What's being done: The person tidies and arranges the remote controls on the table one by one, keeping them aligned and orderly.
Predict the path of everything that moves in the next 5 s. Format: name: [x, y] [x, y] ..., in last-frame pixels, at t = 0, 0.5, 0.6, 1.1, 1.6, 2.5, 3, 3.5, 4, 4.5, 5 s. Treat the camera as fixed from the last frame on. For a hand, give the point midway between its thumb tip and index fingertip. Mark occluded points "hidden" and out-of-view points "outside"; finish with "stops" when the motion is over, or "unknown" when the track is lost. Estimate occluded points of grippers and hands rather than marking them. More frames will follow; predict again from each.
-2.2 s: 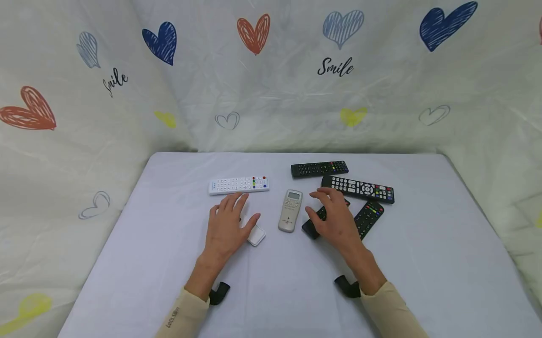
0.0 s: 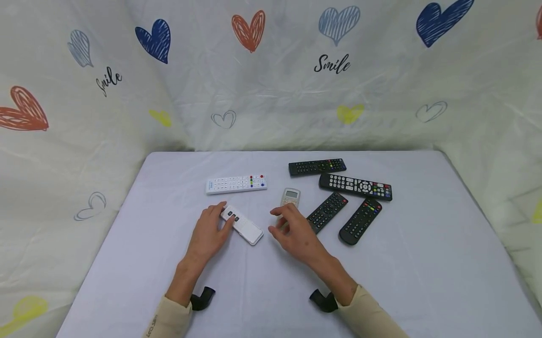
left hand: [236, 212] [235, 213] [234, 214] [234, 216] [233, 219] [232, 225] [233, 228] [232, 224] [229, 219] stops
right hand: [277, 223] [273, 228] [273, 229] [272, 230] [269, 231] [266, 231] [267, 229] [265, 231] [260, 236] [255, 239] [251, 241]

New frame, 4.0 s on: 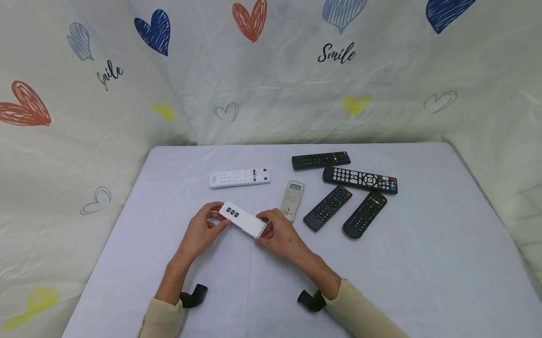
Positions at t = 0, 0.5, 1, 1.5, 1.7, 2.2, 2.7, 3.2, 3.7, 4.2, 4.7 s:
white three-button remote: [243, 220] [240, 221] [237, 221] [235, 222] [236, 223] [234, 224] [234, 224] [232, 223] [230, 224] [228, 224] [224, 225]
right hand: [263, 231] [258, 233] [254, 235] [251, 235] [249, 237] [247, 238] [245, 237] [242, 236] [239, 235] stops

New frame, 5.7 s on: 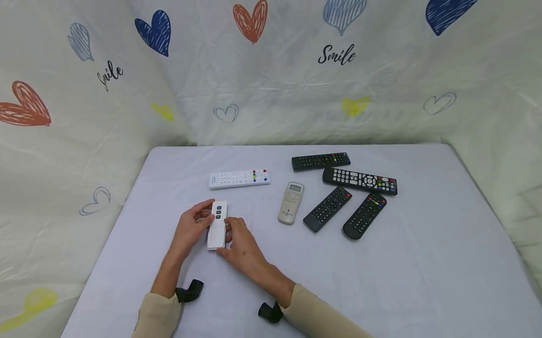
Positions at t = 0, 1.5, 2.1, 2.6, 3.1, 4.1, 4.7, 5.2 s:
white three-button remote: [218, 224] [209, 226] stops
left hand: [220, 209] [213, 209] [212, 209] [210, 209] [210, 209] [209, 208] [216, 202] [235, 209]
right hand: [227, 237] [218, 236] [217, 236] [216, 235] [215, 235] [218, 229] [241, 208] [264, 196]

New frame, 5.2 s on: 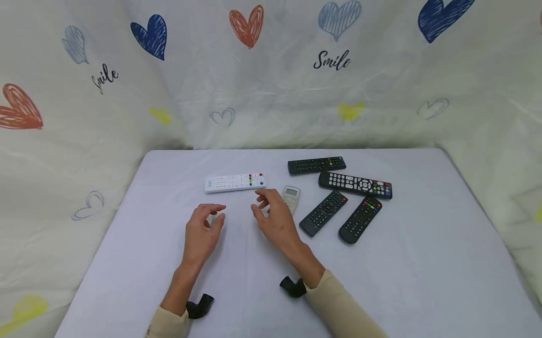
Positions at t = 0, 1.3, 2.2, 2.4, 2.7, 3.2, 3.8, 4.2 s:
left hand: [231, 213] [261, 221] [274, 224] [276, 224] [278, 223] [283, 223] stops
right hand: [260, 200] [298, 188] [302, 187] [301, 189] [301, 190] [299, 191] [297, 195] [298, 195]

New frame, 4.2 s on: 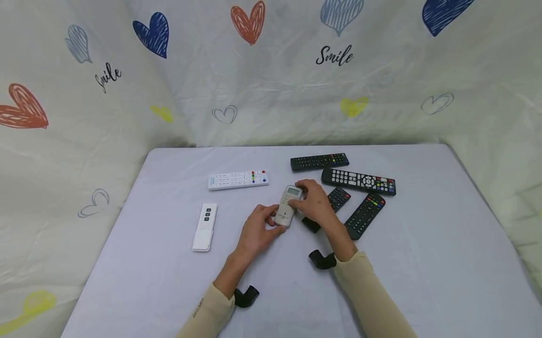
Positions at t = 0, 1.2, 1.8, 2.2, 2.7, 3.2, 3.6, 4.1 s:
beige remote with display: [288, 206] [281, 206] [276, 207] [272, 210] [269, 211] [265, 212] [262, 214] [259, 215]
left hand: [289, 219] [284, 218] [279, 219] [276, 221] [272, 222] [269, 223] [266, 225] [263, 226]
right hand: [301, 193] [293, 191] [288, 194] [284, 198] [280, 198] [276, 201] [273, 203] [269, 204]

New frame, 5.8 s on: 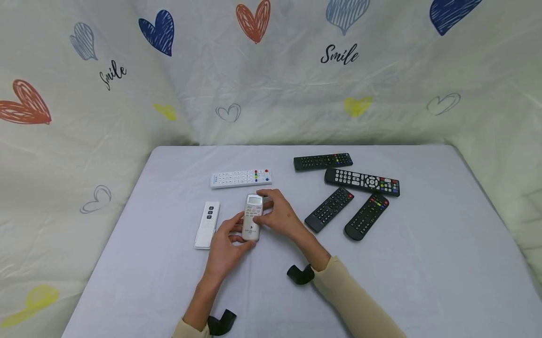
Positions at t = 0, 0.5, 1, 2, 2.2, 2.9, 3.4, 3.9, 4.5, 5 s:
beige remote with display: [252, 217] [249, 218] [247, 218] [242, 218] stops
left hand: [256, 228] [253, 229] [250, 231] [246, 231] [244, 231] [243, 234] [243, 235] [243, 236] [243, 233] [250, 225]
right hand: [262, 207] [259, 207] [256, 208] [251, 207] [250, 208] [248, 210] [249, 211] [249, 211] [253, 210] [268, 201]

